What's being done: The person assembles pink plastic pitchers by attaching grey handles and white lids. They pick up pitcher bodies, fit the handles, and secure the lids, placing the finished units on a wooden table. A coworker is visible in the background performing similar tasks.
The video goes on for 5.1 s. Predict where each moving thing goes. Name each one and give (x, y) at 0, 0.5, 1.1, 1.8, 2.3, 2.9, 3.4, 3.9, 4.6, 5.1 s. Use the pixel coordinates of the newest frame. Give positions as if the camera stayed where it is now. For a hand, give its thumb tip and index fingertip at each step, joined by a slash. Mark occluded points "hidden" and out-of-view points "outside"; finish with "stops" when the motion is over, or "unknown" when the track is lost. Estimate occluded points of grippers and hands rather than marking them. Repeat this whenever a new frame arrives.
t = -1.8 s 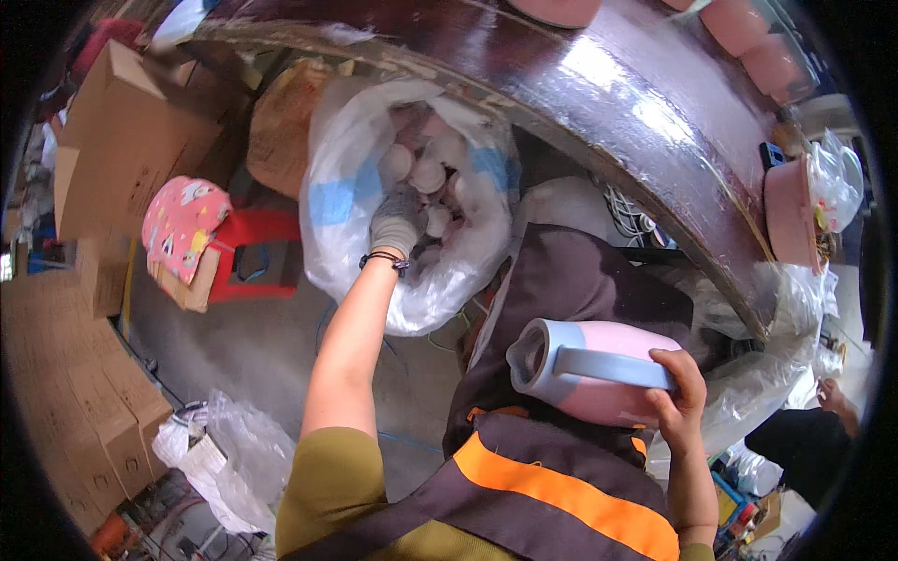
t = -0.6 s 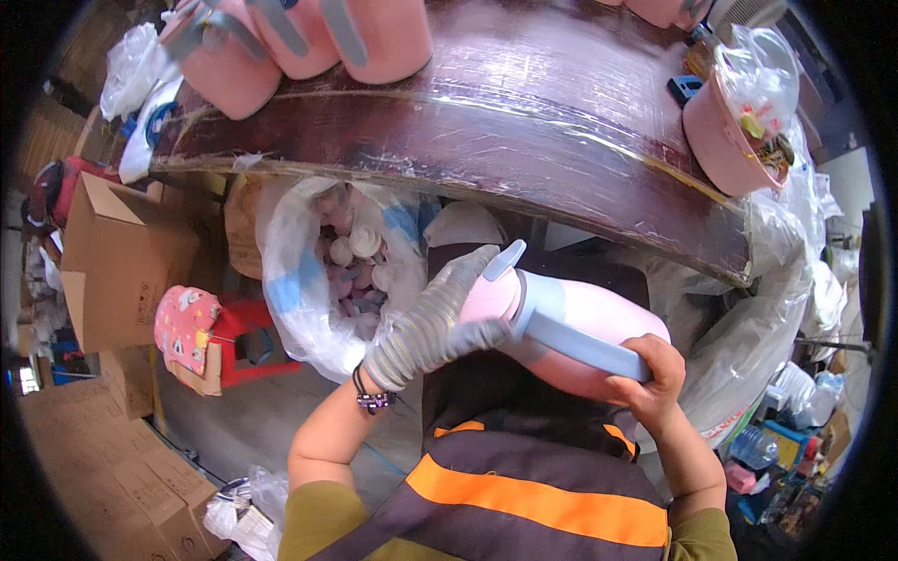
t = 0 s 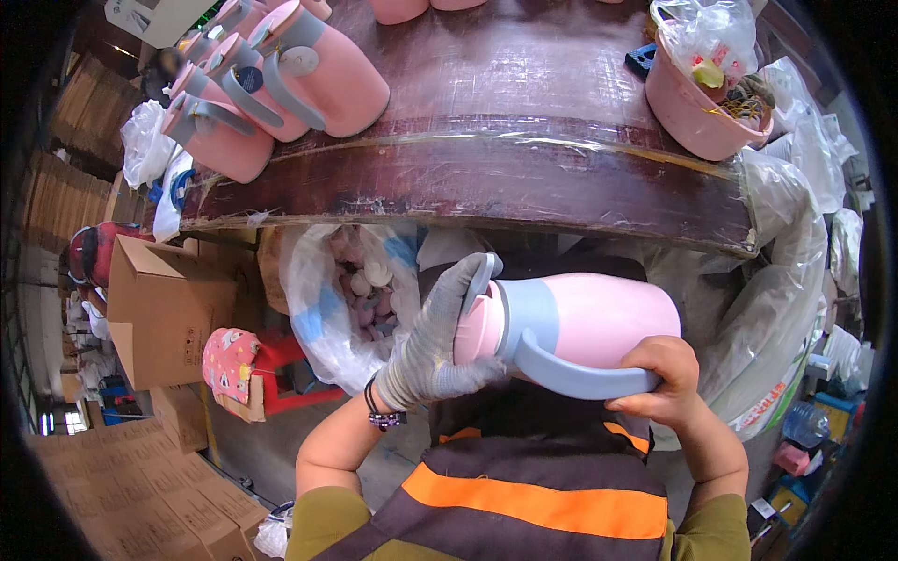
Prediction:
pink pitcher with grey handle: (586, 325) (568, 333) (512, 357) (535, 367) (507, 378) (503, 333) (510, 139) (501, 137) (525, 130) (544, 131)
pale pink lid with grey lever: (478, 320) (503, 262) (613, 345) (620, 354) (602, 403) (602, 297) (528, 41) (513, 38) (536, 46) (538, 46)
left hand: (503, 362)/(480, 257) (477, 301)/(487, 259) (521, 375)/(537, 357) (562, 378)/(552, 337) (550, 373)/(543, 347) (555, 397)/(547, 389) (571, 181)/(550, 143) (573, 192)/(560, 153) (550, 202)/(549, 160) (482, 168)/(506, 168)
right hand: (602, 411)/(616, 375) (647, 297)/(631, 291) (605, 424)/(580, 400) (624, 412)/(648, 401) (616, 448)/(581, 404) (598, 342)/(594, 255) (739, 140)/(747, 121) (731, 132)/(735, 123) (597, 184)/(596, 172) (611, 176)/(601, 166)

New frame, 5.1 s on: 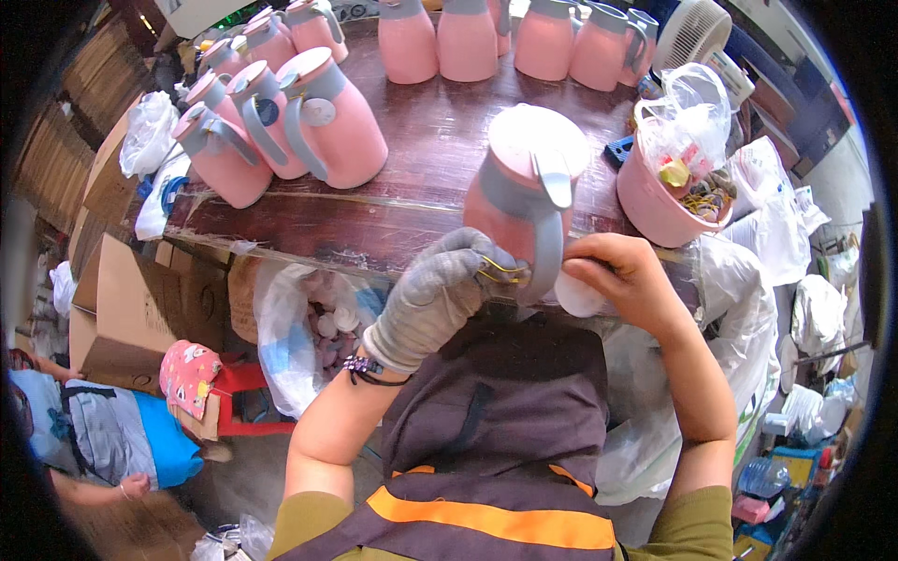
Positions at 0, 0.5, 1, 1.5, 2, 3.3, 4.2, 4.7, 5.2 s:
pink pitcher with grey handle: (516, 208) (516, 208) (516, 208) (516, 208) (525, 185) (499, 196) (370, 162) (322, 137) (322, 137)
pale pink lid with grey lever: (539, 143) (539, 143) (539, 143) (539, 143) (533, 141) (496, 126) (336, 95) (288, 78) (288, 78)
round tag with gold string: (578, 290) (517, 309) hidden hidden hidden hidden (372, 130) (307, 115) (307, 115)
left hand: (468, 254)/(486, 256) (502, 274)/(543, 246) (556, 277)/(545, 204) (563, 215)/(565, 202) (497, 249)/(490, 222) (460, 338)/(458, 328) (432, 227)/(425, 194) (401, 210)/(382, 189) (405, 201)/(397, 198)
right hand: (571, 268)/(565, 257) (616, 259)/(593, 252) (602, 245)/(605, 220) (565, 227)/(559, 196) (564, 209)/(565, 200) (539, 206)/(536, 199) (500, 141)/(500, 127) (445, 32)/(446, 13) (488, 29)/(495, 24)

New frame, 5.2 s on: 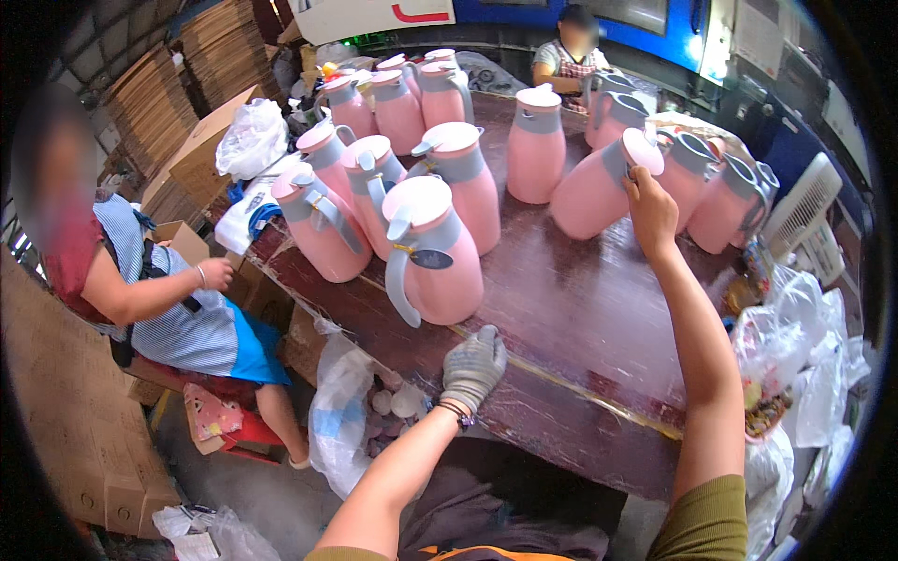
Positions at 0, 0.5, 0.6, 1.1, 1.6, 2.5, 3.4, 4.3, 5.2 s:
pink pitcher with grey handle: (600, 191) (643, 408) (666, 411) (567, 524) (561, 524) (553, 516) (543, 535) (524, 535) (536, 543)
grey round pitcher base: hidden hidden hidden hidden hidden hidden (603, 514) (574, 521) (582, 548)
left hand: (499, 341)/(491, 333) (550, 421)/(553, 385) (564, 452)/(571, 414) (541, 516)/(542, 505) (545, 520)/(541, 508) (539, 521)/(530, 512) (532, 529)/(521, 521) (513, 494)/(500, 485) (501, 518)/(503, 507)
right hand: (628, 182)/(636, 177) (672, 413)/(662, 397) (656, 441)/(648, 424) (624, 528)/(630, 524) (618, 518)/(625, 515) (629, 532)/(638, 525) (602, 546)/(605, 531) outside/(574, 550) outside/(575, 547)

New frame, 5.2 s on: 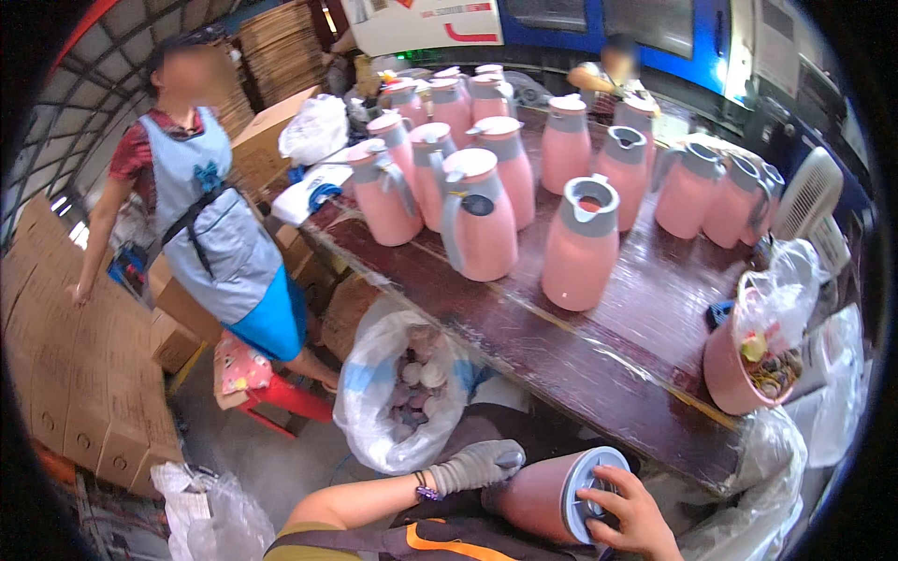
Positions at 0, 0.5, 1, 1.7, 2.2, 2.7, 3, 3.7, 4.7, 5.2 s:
pink pitcher with grey handle: (550, 498) (561, 498) (565, 498) (586, 478) (564, 477) (650, 375) (650, 360) (624, 344) (613, 355) (613, 355)
round tag with gold string: hidden hidden hidden hidden hidden hidden hidden (811, 364) (645, 395) (632, 392)
grey round pitcher base: (598, 494) (605, 502) (620, 509) (614, 510) (588, 539) hidden hidden hidden hidden hidden
left hand: (519, 472)/(522, 463) (521, 493)/(524, 481) (502, 499)/(492, 499) (521, 473)/(526, 475) (515, 477)/(522, 471) (605, 419)/(600, 425) (611, 400)/(606, 401) (585, 404)/(589, 390) (559, 364)/(578, 362) (593, 387)/(607, 341)
right hand: (592, 519)/(592, 492) (606, 519)/(626, 487) (614, 512)/(631, 499) (600, 522)/(637, 496) (584, 516)/(567, 511) (758, 424)/(757, 421) (792, 392)/(794, 387) (810, 377)/(810, 372) (643, 400)/(641, 391) (641, 388)/(651, 376)

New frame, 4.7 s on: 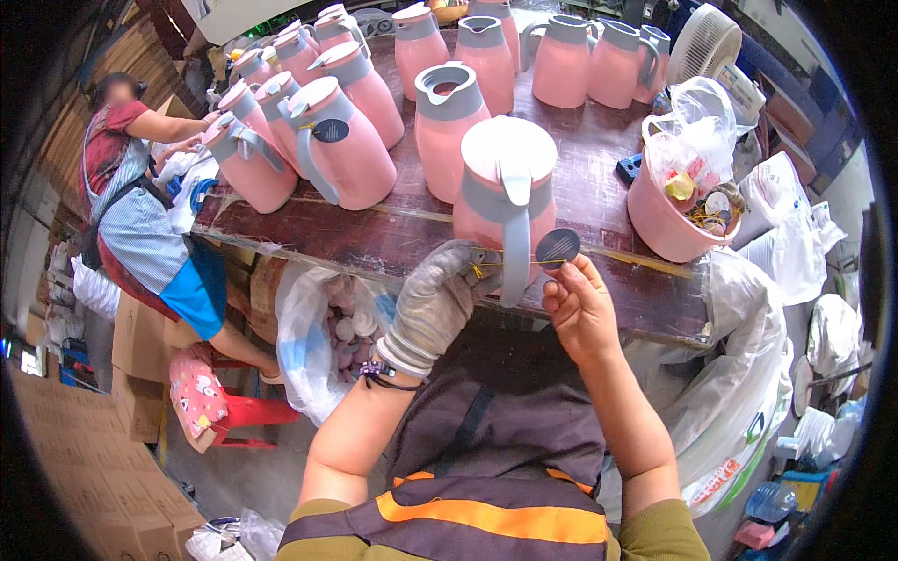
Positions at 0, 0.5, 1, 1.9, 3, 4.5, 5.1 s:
pink pitcher with grey handle: (500, 217) (500, 217) (500, 217) (399, 204) (347, 159) stops
pink pitcher with grey handle: (449, 133) (449, 133) (449, 133) (449, 133) (535, 406) (512, 366) (509, 385)
round tag with gold string: (557, 248) (529, 241) (485, 266) (419, 192) (344, 139) stops
grey round pitcher base: hidden hidden hidden hidden hidden (616, 411) (586, 383)
left hand: (456, 256)/(477, 247) (498, 264)/(496, 212) (501, 272)/(500, 240) (476, 288)/(466, 279) (490, 316)/(501, 310) (443, 327)/(449, 328) (423, 353)/(446, 356)
right hand: (568, 266)/(563, 257) (556, 249)/(562, 233) (529, 277)/(534, 248) (455, 215)/(459, 181) (587, 346)/(588, 337) (623, 420)/(623, 418) (577, 437)/(589, 427)

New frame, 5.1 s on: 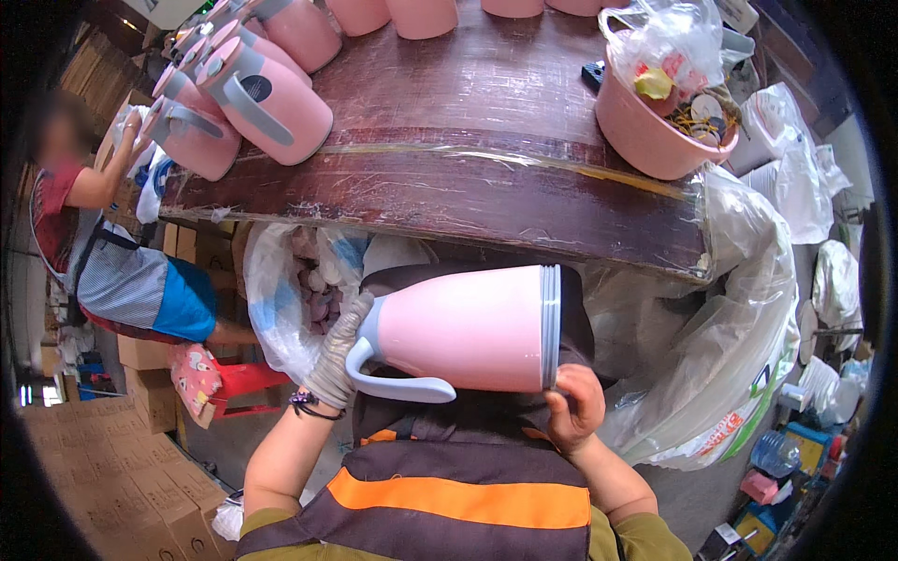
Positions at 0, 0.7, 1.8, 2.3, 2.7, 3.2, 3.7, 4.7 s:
pink pitcher with grey handle: (460, 330) (438, 301) (488, 330) (401, 175) (479, 126) (489, 146) (489, 146) (475, 138)
grey round pitcher base: (551, 327) (566, 292) hidden hidden hidden hidden hidden hidden
left hand: (363, 299)/(394, 300) (313, 302)/(325, 269) (342, 337)/(327, 284) (288, 204)/(246, 173) (409, 200)/(364, 153) (370, 334)/(353, 325) (360, 349)/(348, 337) (421, 181)/(398, 151)
right hand: (543, 393)/(556, 381) (566, 307)/(548, 284) (501, 316)/(492, 315) (587, 246)/(585, 245) (535, 221)/(531, 216) (519, 305)/(520, 304) (494, 318)/(495, 313) (529, 304)/(500, 296)

